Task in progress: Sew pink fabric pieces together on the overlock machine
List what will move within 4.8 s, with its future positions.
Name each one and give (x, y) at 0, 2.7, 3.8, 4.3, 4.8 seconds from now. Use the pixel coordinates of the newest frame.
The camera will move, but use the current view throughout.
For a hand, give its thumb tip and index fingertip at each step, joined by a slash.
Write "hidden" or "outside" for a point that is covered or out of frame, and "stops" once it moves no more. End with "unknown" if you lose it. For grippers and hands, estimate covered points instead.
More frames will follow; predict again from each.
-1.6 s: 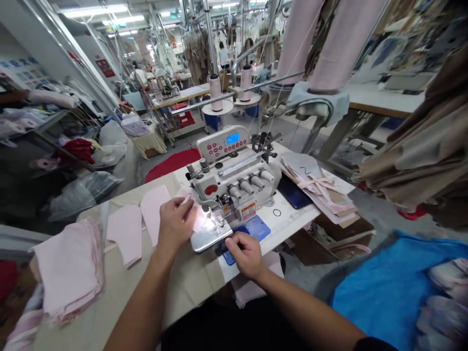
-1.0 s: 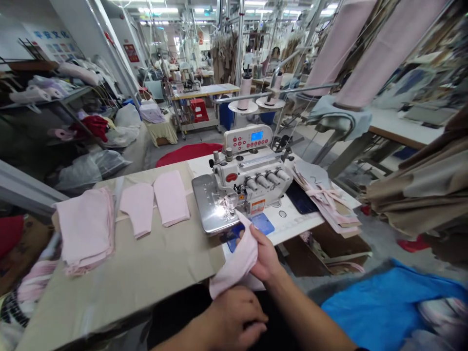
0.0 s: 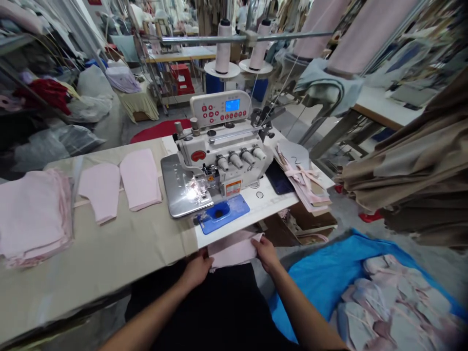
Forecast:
tapered pink fabric panel: hidden (89, 188) (110, 264) (118, 260) (119, 257)
left hand: (214, 257)/(214, 249) (99, 201)/(100, 200) (41, 307)/(64, 289) (138, 200)/(144, 200) (133, 185)/(139, 185)
right hand: (252, 237)/(251, 237) (164, 279)/(152, 289) (140, 265)/(146, 263) (143, 272)/(150, 261) (150, 261)/(138, 238)

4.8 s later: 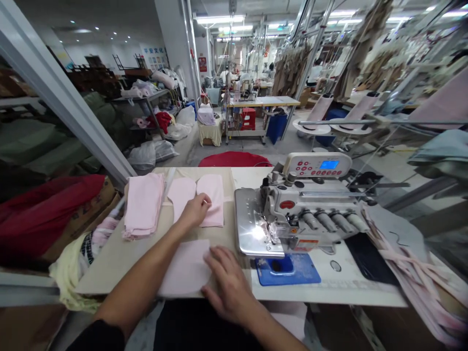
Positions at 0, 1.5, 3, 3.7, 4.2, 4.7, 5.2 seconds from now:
rounded pink fabric panel: (212, 198) (173, 272) (266, 261) (269, 269) (260, 254) (261, 251) (262, 243)
left hand: (209, 205)/(212, 206) (199, 240)/(193, 239) (265, 239)/(270, 238) (274, 254)/(276, 259) (263, 270)/(257, 258) (278, 292)/(273, 269) (297, 341)/(286, 327)
right hand: (208, 288)/(206, 258) (209, 257)/(211, 247) (254, 266)/(250, 259) (278, 263)/(273, 266) (282, 270)/(278, 277) (282, 273)/(277, 278) (281, 267)/(278, 273)

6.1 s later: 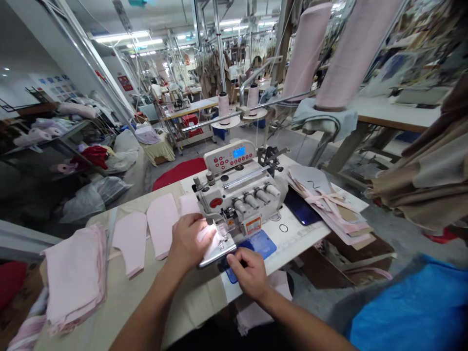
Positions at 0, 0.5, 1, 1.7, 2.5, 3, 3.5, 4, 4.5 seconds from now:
rounded pink fabric panel: (199, 216) (196, 222) (239, 296) (271, 328) (257, 308) (273, 291) stops
tapered pink fabric panel: hidden hidden hidden hidden (130, 238) (130, 238) (124, 238) (122, 297) (145, 325)
left hand: (209, 229)/(208, 228) (196, 224)/(197, 220) outside (254, 339)/(253, 317) unknown
right hand: (230, 255)/(238, 269) (229, 258)/(237, 272) (238, 254)/(235, 268) (287, 299)/(289, 296) (274, 291)/(272, 284) unknown

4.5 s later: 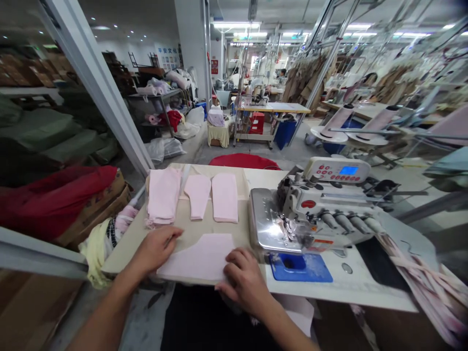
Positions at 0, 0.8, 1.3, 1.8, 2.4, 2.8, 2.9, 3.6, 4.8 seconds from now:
tapered pink fabric panel: (201, 258) (212, 256) (216, 236) hidden hidden hidden hidden hidden hidden
rounded pink fabric panel: (224, 196) (228, 193) (202, 266) (200, 255) (202, 260) (230, 256) (250, 253) (280, 256) (270, 242)
left hand: (174, 238)/(184, 235) (231, 206)/(233, 208) (177, 245)/(176, 245) (179, 240)/(181, 238) (226, 234)/(220, 237) (250, 231)/(246, 225) (267, 227)/(268, 221) (286, 238)/(289, 238) (270, 248)/(260, 239)
right hand: (218, 285)/(227, 275) (234, 272)/(238, 248) (226, 264)/(222, 256) (232, 262)/(230, 258) (233, 262)/(234, 255) (253, 264)/(252, 262) (274, 262)/(272, 264) (275, 262)/(269, 256) (304, 259)/(295, 262)

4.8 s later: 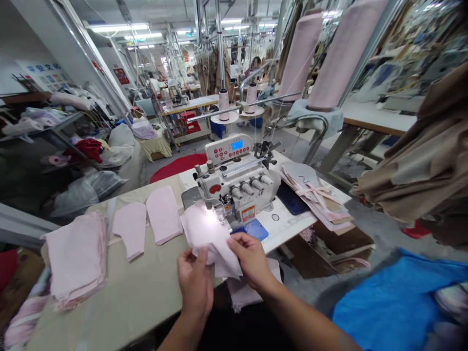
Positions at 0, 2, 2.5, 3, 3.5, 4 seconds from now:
rounded pink fabric panel: (209, 237) hidden (196, 222) (238, 270) (254, 291) (261, 281)
right hand: (228, 239)/(228, 244) (227, 240)/(232, 252) (221, 244)/(226, 254) (241, 231)/(239, 239) (272, 271)/(267, 260) (279, 265)/(278, 266)

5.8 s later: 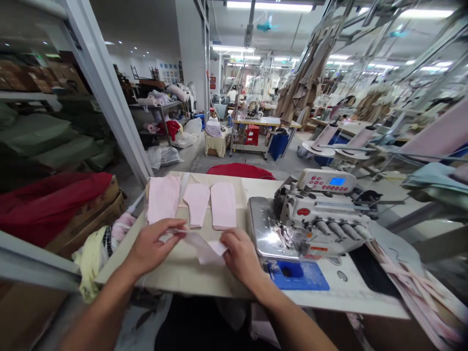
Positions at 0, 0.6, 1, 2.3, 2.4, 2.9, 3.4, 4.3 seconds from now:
tapered pink fabric panel: (203, 245) (201, 270) (210, 269) hidden hidden hidden hidden hidden
rounded pink fabric panel: (223, 205) (223, 205) (224, 203) (193, 267) (194, 267) (191, 270) (201, 273) (278, 270)
left hand: (180, 235)/(184, 226) (180, 248)/(188, 244) (229, 223)/(229, 223) (166, 255)/(168, 252) (166, 256)/(169, 252) (220, 249)/(214, 240) (225, 249)/(221, 245) (285, 247)/(288, 247)
right hand: (227, 250)/(218, 247) (223, 291)/(229, 286) (231, 290)/(235, 289) (229, 268)/(227, 263) (230, 268)/(227, 267) (229, 270)/(229, 270) (227, 272)/(227, 263) (276, 274)/(272, 264)

